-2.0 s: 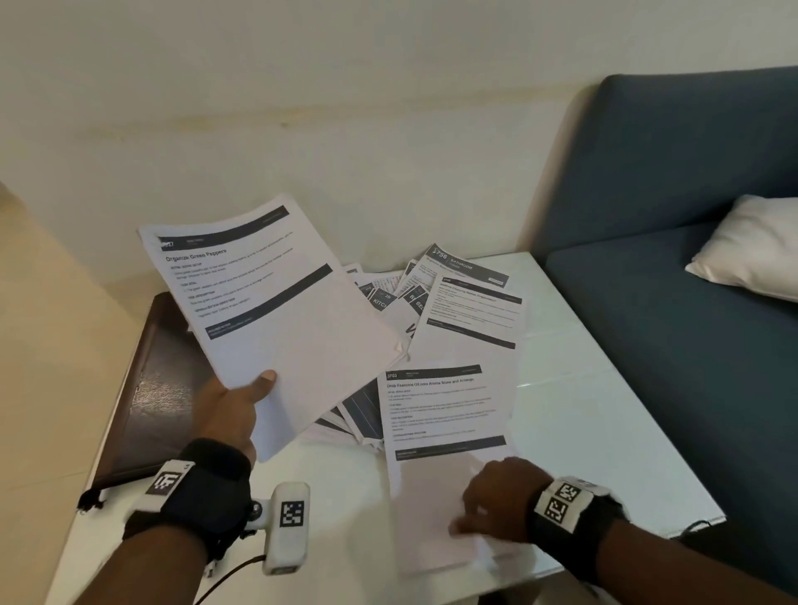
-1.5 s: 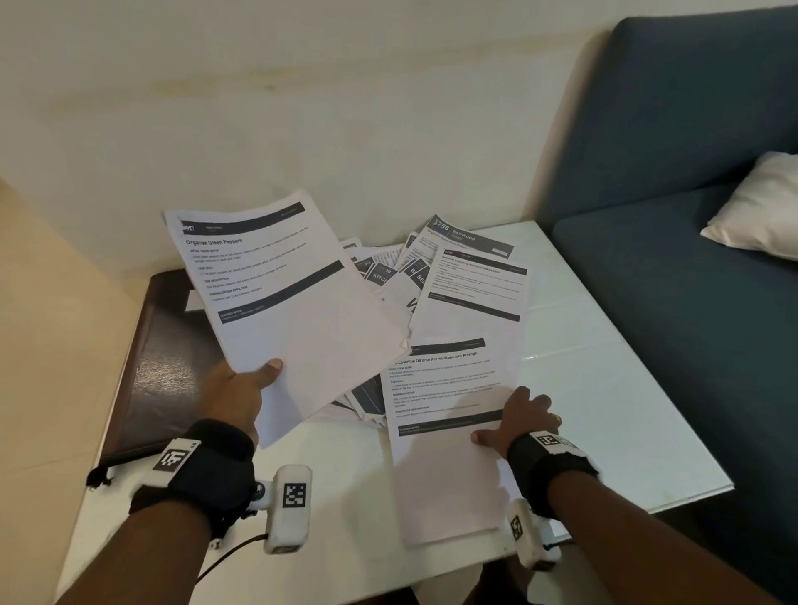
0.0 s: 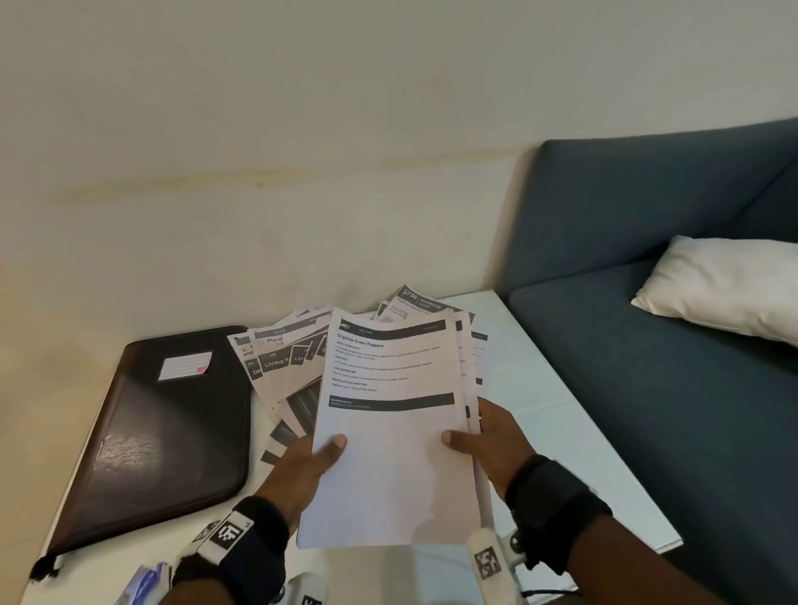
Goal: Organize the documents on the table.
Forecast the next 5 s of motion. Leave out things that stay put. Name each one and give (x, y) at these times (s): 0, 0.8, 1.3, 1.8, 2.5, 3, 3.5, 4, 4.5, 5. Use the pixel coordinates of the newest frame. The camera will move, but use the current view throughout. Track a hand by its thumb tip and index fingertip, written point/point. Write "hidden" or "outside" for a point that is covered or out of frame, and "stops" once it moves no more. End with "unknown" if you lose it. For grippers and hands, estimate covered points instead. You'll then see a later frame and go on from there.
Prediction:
stack of printed sheets headed Organize Green Peppers: (390, 430) (410, 442) (416, 447) (417, 439) (351, 415) (251, 398) (257, 397) (250, 390) (253, 395) (263, 398)
printed sheets with dark bands: (480, 355) (480, 355) (480, 355) (480, 355) (480, 355) (434, 373) (437, 375) (438, 434) (434, 470) (434, 472)
left hand: (346, 435)/(351, 436) (379, 444)/(366, 407) (387, 455)/(379, 415) (389, 469)/(382, 448) (333, 444)/(326, 421) (233, 423)/(218, 424) (240, 421)/(222, 423) (235, 420)/(218, 417) (233, 423)/(218, 421) (241, 424)/(219, 420)
right hand: (444, 435)/(441, 409) (449, 451)/(445, 412) (451, 449)/(447, 416) (457, 463)/(449, 447) (413, 425)/(406, 431) (436, 448)/(426, 394) (447, 437)/(439, 402) (462, 494)/(442, 469) (462, 456)/(490, 447) (452, 476)/(488, 453)

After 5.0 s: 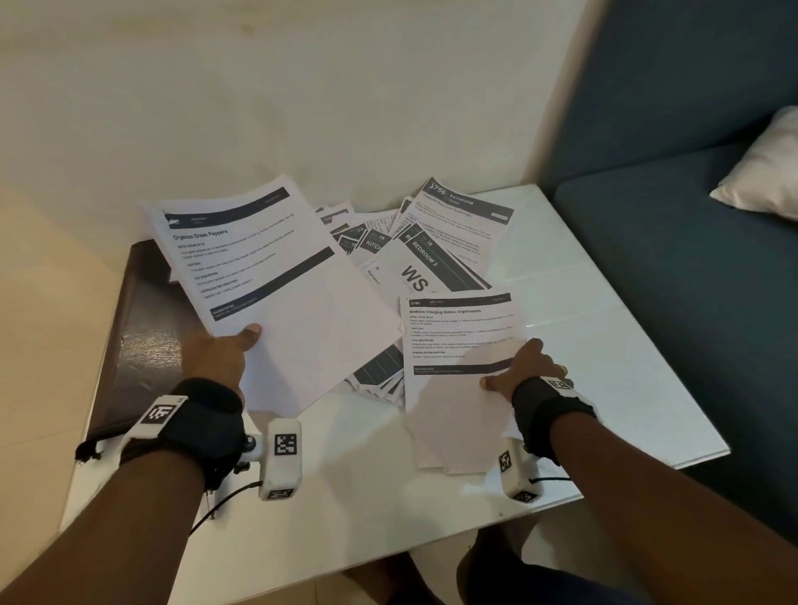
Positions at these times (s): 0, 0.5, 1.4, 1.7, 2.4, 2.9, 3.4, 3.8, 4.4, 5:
stack of printed sheets headed Organize Green Peppers: (277, 297) (315, 290) (429, 350) (443, 330) (463, 366) (464, 367) (464, 358) (450, 355) (448, 371) (407, 303)
printed sheets with dark bands: (464, 377) (515, 309) (695, 237) hidden hidden hidden hidden hidden hidden hidden
left hand: (255, 323)/(232, 320) (274, 317)/(268, 302) (363, 344)/(375, 322) (385, 350)/(381, 318) (430, 379)/(412, 327) (427, 369)/(414, 342) (422, 389)/(421, 372) (407, 384)/(405, 365) (402, 401)/(405, 392) (410, 362)/(388, 325)
right hand: (482, 382)/(523, 360) (535, 314)/(537, 298) (506, 331)/(498, 312) (508, 346)/(502, 335) (504, 365)/(504, 349) (509, 368)/(508, 359) (503, 368)/(501, 369) (495, 382)/(489, 376) (485, 405)/(480, 406) (502, 331)/(493, 320)

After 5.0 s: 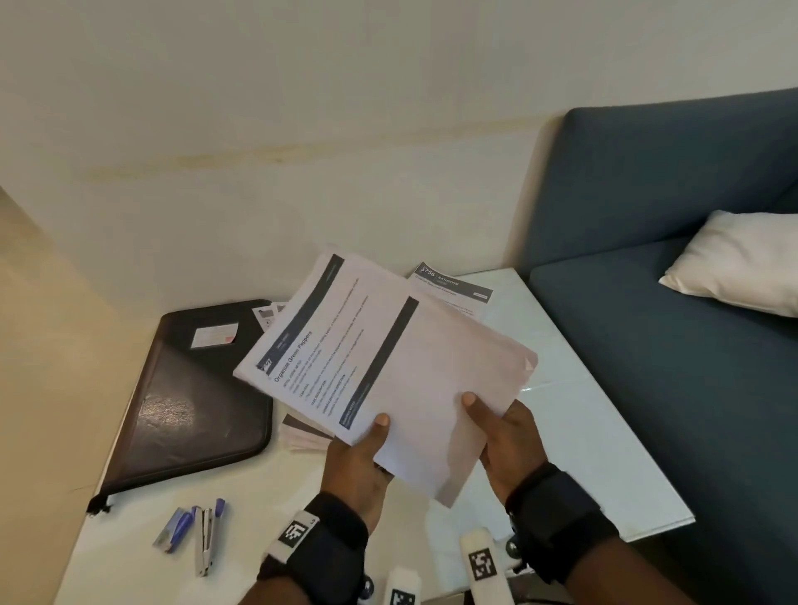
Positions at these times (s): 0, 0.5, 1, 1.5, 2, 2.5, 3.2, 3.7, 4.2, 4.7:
stack of printed sheets headed Organize Green Peppers: (389, 372) (420, 415) (433, 430) (436, 419) (425, 431) (418, 425) (425, 403) (419, 409) (302, 430) (125, 394)
left hand: (390, 422)/(374, 390) (334, 407)/(338, 397) (362, 448)/(362, 437) (366, 450)/(363, 437) (376, 414)/(379, 399) (361, 405)/(353, 386) (379, 420)/(375, 405) (368, 421)/(377, 419) (248, 460)/(253, 444) (74, 458)/(71, 439)
right hand: (465, 396)/(459, 388) (495, 414)/(490, 414) (492, 438)/(496, 426) (495, 435)/(501, 435) (484, 398)/(507, 341) (478, 387)/(470, 389) (476, 417)/(468, 401) (471, 424)/(473, 436) (385, 420)/(381, 436) (296, 442)/(287, 462)

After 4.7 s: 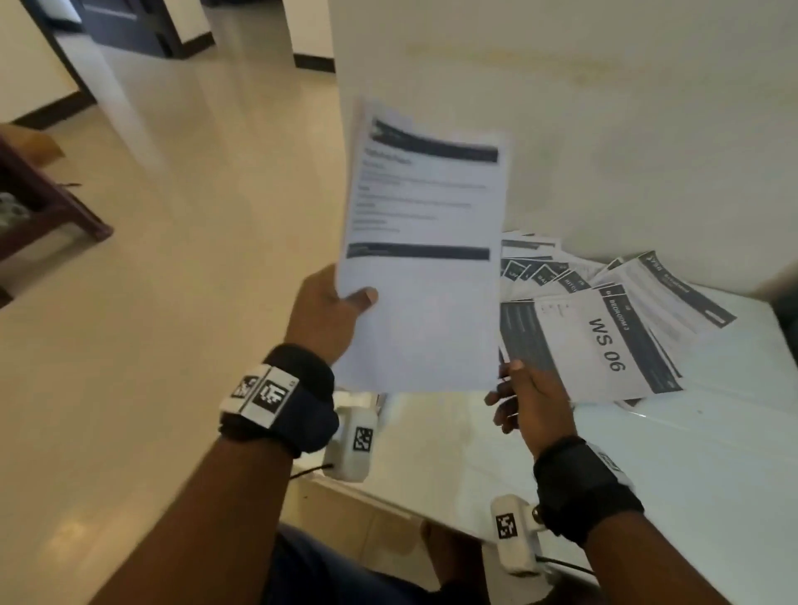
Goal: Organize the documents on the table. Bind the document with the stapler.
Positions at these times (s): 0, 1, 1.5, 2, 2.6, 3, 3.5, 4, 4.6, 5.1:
stack of printed sheets headed Organize Green Peppers: (421, 256) (411, 272) (552, 470) (588, 509) (574, 486) (566, 488) (597, 434) (618, 426) (634, 417) (612, 313)
blue and silver stapler: (380, 402) (502, 398) outside (751, 450) (712, 447) (696, 443) (768, 436) outside (773, 371) outside
left hand: (372, 289)/(372, 273) (370, 300)/(372, 281) (513, 437)/(520, 430) (546, 464)/(563, 458) (517, 431)/(511, 419) (589, 427)/(585, 414) (536, 369)/(529, 361) (550, 361)/(552, 354) (644, 373)/(649, 344) (562, 276)/(554, 260)
right hand: (510, 367)/(497, 380) (501, 405)/(510, 404) (774, 444)/(787, 428) (719, 428)/(693, 440) (677, 449)/(698, 467) (661, 446)/(672, 458) (724, 424)/(731, 438) (757, 420)/(752, 424) (726, 352)/(742, 371) (775, 389)/(759, 397)

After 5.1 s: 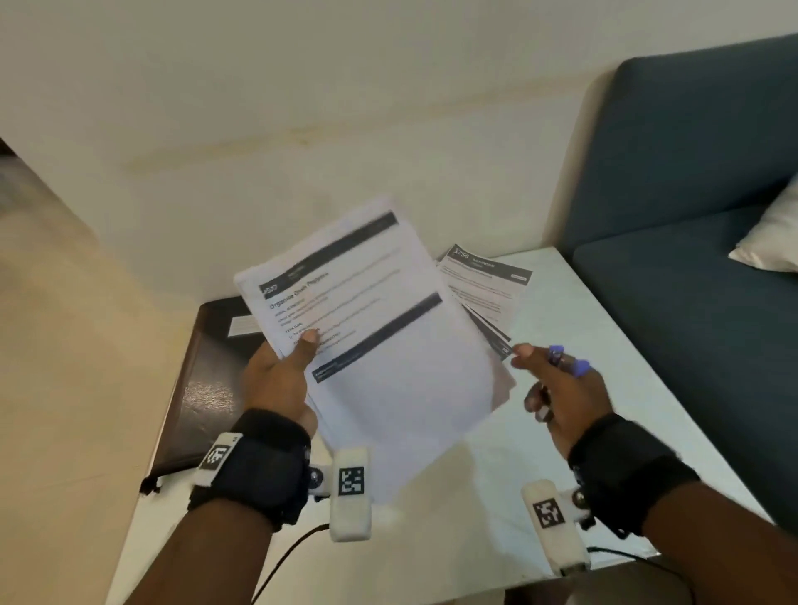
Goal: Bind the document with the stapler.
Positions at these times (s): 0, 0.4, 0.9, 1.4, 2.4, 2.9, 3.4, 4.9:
stack of printed sheets headed Organize Green Peppers: (380, 343) (383, 333) (476, 412) (503, 395) (557, 404) (566, 403) (573, 413) (546, 387)
blue and silver stapler: (561, 371) (516, 370) (590, 376) (646, 398) (700, 436) (722, 441) (760, 365) (668, 396)
left hand: (316, 335)/(311, 320) (319, 348)/(308, 331) (393, 407)/(397, 400) (429, 399)/(430, 383) (480, 424)/(474, 403) (501, 425)/(481, 395) (492, 380)/(506, 380) (502, 384)/(501, 378)
right hand: (522, 345)/(520, 355) (462, 362)/(472, 362) (549, 399)/(550, 379) (596, 397)/(620, 411) (655, 417)/(665, 434) (672, 419)/(677, 433) (687, 348)/(696, 326) (621, 389)/(630, 394)

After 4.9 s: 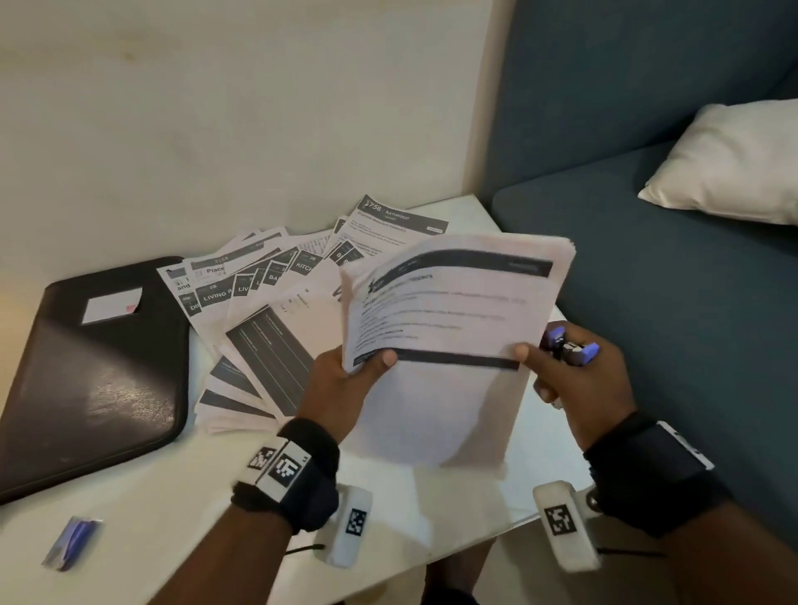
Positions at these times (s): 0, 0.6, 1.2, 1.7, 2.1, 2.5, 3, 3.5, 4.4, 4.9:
stack of printed sheets headed Organize Green Peppers: (443, 353) (381, 526) (388, 524) (396, 525) (401, 526) (402, 525) (402, 523) (403, 523) (399, 534) (402, 534)
blue and silver stapler: (569, 351) (481, 414) (478, 401) (477, 403) (482, 415) (478, 442) (459, 428) (452, 419) stops
left hand: (393, 354)/(390, 348) (377, 472)/(363, 454) (417, 422)/(410, 423) (434, 410)/(430, 420) (431, 412)/(430, 422) (431, 413)/(429, 425) (431, 412)/(431, 424) (432, 414)/(430, 425) (443, 435)/(442, 404) (443, 411)/(436, 412)
right hand: (522, 347)/(532, 351) (450, 451)/(441, 412) (460, 421)/(476, 424) (457, 422)/(475, 425) (462, 433)/(466, 391) (456, 450)/(465, 432) (441, 443)/(445, 419) (439, 432)/(443, 415) (444, 432)/(444, 412) (446, 422)/(449, 413)

